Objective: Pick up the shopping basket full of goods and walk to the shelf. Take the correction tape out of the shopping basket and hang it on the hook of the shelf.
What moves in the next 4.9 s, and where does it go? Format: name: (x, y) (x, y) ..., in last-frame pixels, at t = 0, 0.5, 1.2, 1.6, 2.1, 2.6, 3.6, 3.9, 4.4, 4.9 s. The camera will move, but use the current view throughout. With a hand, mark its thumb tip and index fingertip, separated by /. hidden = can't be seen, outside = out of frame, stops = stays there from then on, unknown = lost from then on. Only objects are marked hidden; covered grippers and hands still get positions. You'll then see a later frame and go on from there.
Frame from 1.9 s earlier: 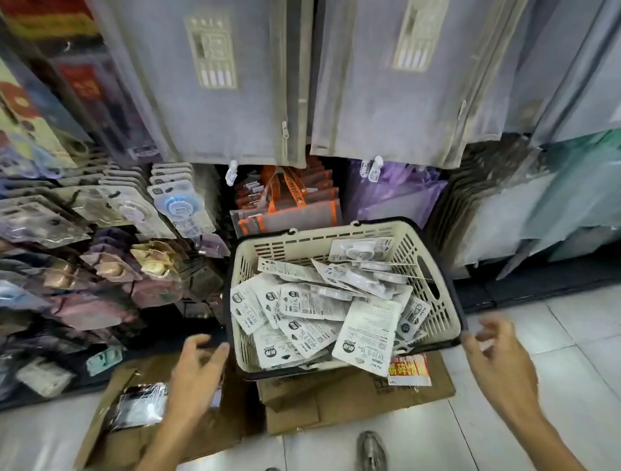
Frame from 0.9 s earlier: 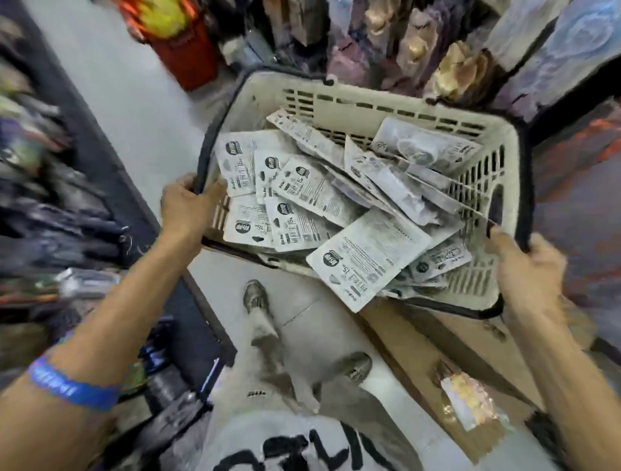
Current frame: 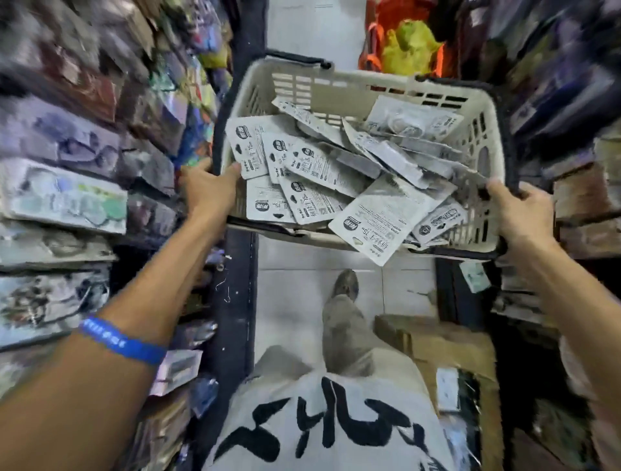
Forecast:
cream shopping basket with black handles: (364, 157) outside outside outside outside outside outside outside stops
left hand: (240, 155)/(236, 154) outside outside outside outside outside outside outside outside outside
right hand: (485, 172)/(484, 189) outside outside outside outside outside outside outside outside outside

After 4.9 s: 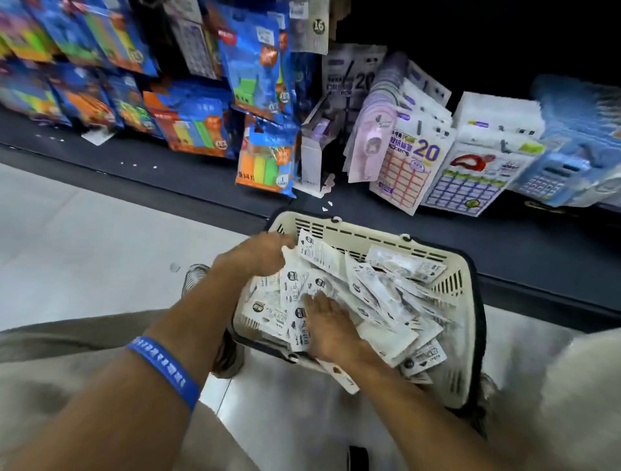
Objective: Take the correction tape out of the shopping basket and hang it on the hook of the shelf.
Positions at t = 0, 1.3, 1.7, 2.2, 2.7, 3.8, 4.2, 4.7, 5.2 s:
white correction tape pack: hidden (356, 235) (352, 144) outside outside outside hidden hidden hidden
white correction tape pack: hidden (327, 216) (315, 144) outside outside (306, 19) (353, 25) (359, 3) (359, 3)
left hand: (272, 256)/(290, 247) (331, 215)/(335, 205) (333, 135)/(332, 122) outside outside outside outside (298, 141)/(301, 110) (250, 264)/(260, 243)
right hand: (307, 342)/(305, 291) (352, 195)/(361, 188) (353, 156)/(352, 158) outside (364, 5)/outside outside outside (348, 202)/(344, 193) (329, 332)/(307, 286)

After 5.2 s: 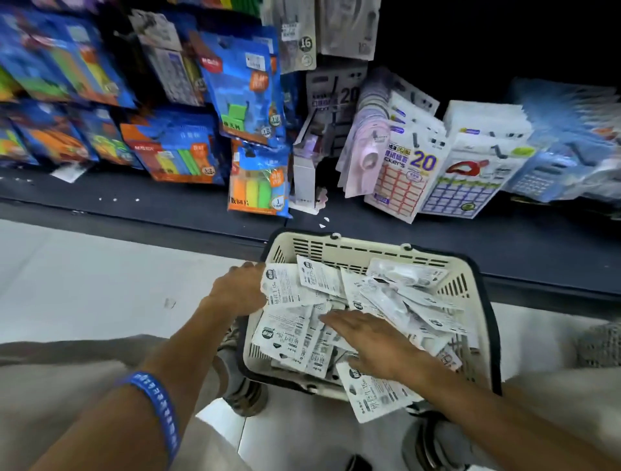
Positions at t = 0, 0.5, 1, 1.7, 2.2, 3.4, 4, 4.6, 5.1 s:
white correction tape pack: hidden hidden hidden (388, 220) (379, 249) outside outside outside hidden
white correction tape pack: hidden hidden hidden (341, 257) (341, 210) outside outside outside (347, 3)
white correction tape pack: hidden hidden hidden (317, 190) (288, 194) (219, 42) (177, 35) (245, 46) (241, 54)
left hand: (258, 295)/(265, 271) (256, 293)/(261, 270) (237, 285)/(258, 265) (357, 228)/(350, 189) (347, 207)/(307, 172) outside outside outside outside
right hand: (350, 356)/(320, 311) (302, 357)/(290, 303) (294, 289)/(289, 273) (375, 164)/(369, 172) (376, 212)/(359, 218) outside outside outside (374, 20)/outside

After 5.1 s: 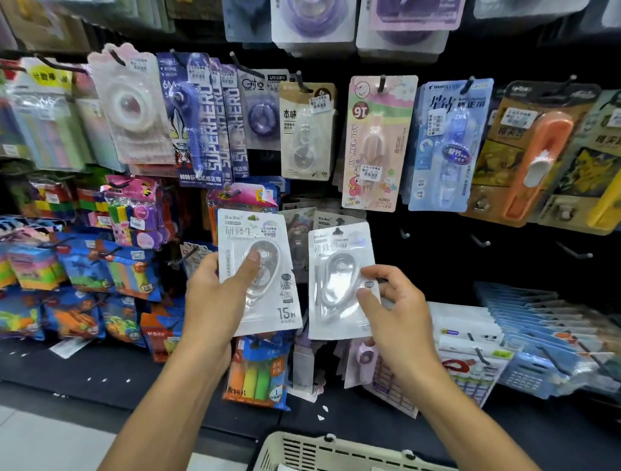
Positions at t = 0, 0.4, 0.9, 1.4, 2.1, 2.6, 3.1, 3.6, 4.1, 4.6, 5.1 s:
white correction tape pack: (343, 282) (336, 249) (336, 249) hidden hidden hidden hidden hidden hidden hidden hidden
white correction tape pack: (259, 272) (277, 266) (338, 277) (336, 250) (336, 250) (336, 250) (336, 250) (336, 250) (336, 250) (336, 250) hidden
white correction tape pack: hidden hidden hidden hidden hidden hidden hidden hidden hidden (383, 355) (341, 272)
white correction tape pack: hidden hidden hidden hidden hidden hidden outside (338, 451) (363, 418) (333, 357) (278, 294)
white correction tape pack: hidden hidden hidden hidden hidden hidden hidden hidden hidden (276, 324) (209, 256)
white correction tape pack: hidden hidden hidden hidden hidden hidden hidden hidden (311, 436) (316, 443) (269, 378)
left hand: (255, 248)/(250, 247) (277, 250)/(278, 251) (271, 260)/(264, 243) (296, 349)/(285, 313) outside outside outside outside (298, 423)/(306, 413) (321, 347)/(308, 309) (281, 293)/(244, 254)
right hand: (361, 286)/(359, 271) (320, 289)/(334, 265) (336, 280)/(343, 273) (351, 336)/(362, 314) outside outside outside outside/(350, 452) (377, 441)/(361, 407) (373, 371)/(365, 349) (345, 286)/(345, 303)

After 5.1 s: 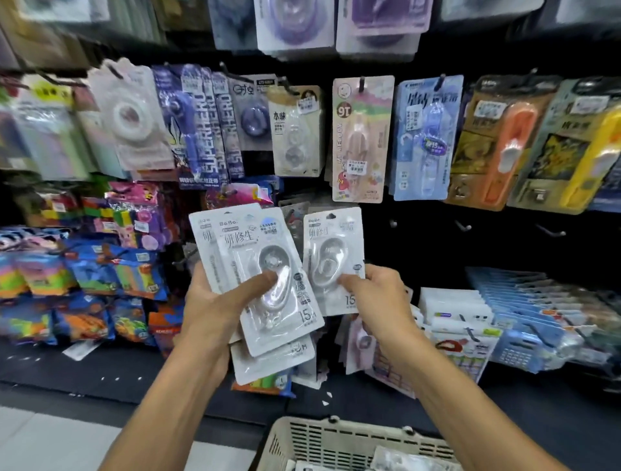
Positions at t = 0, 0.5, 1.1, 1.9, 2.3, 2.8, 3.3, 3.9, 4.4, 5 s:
white correction tape pack: (334, 260) (329, 240) (329, 240) hidden hidden hidden hidden hidden hidden hidden
white correction tape pack: (275, 280) (281, 282) (339, 267) (321, 213) (321, 213) hidden hidden hidden hidden hidden
white correction tape pack: (212, 251) (229, 255) (262, 267) (338, 280) (340, 269) (344, 230) hidden hidden hidden hidden
white correction tape pack: (272, 356) (282, 354) (276, 336) (269, 303) (261, 290) (310, 282) (333, 256) (330, 249) stops
left hand: (278, 280)/(243, 248) (292, 283)/(257, 254) (257, 258)/(245, 248) (254, 269)/(256, 251) (246, 256)/(249, 243) (284, 253)/(289, 244) (293, 282)/(282, 248) (312, 372)/(309, 332) outside outside
right hand: (338, 273)/(338, 289) (315, 279)/(323, 273) (348, 263)/(354, 258) (342, 281)/(350, 255) (345, 268)/(352, 246) (309, 291)/(321, 261) (334, 261)/(340, 236) (375, 392)/(372, 362) outside outside

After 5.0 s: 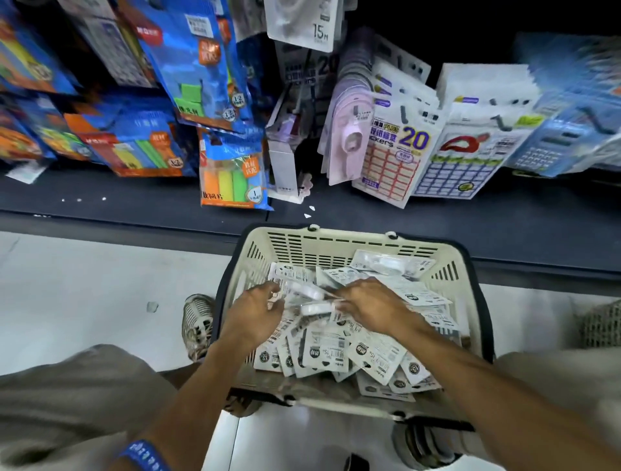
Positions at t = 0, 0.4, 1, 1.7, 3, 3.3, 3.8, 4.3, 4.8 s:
white correction tape pack: (320, 307) (395, 310) (372, 298) (405, 272) (334, 151) (417, 48) outside outside outside
bunch of white correction tape packs: (299, 289) (318, 262) (305, 236) (313, 260) (339, 248) (270, 119) outside outside outside
left hand: (285, 297)/(280, 284) (318, 277)/(278, 223) (313, 239)/(294, 220) (313, 271)/(308, 248) (350, 211)/(335, 184) (291, 77)/(272, 42) outside outside outside
right hand: (338, 307)/(331, 302) (360, 277)/(351, 275) (344, 256)/(338, 249) (370, 237)/(364, 235) (360, 189)/(357, 171) (410, 101)/(409, 79) (321, 6)/outside (314, 35)/outside (305, 12)/outside

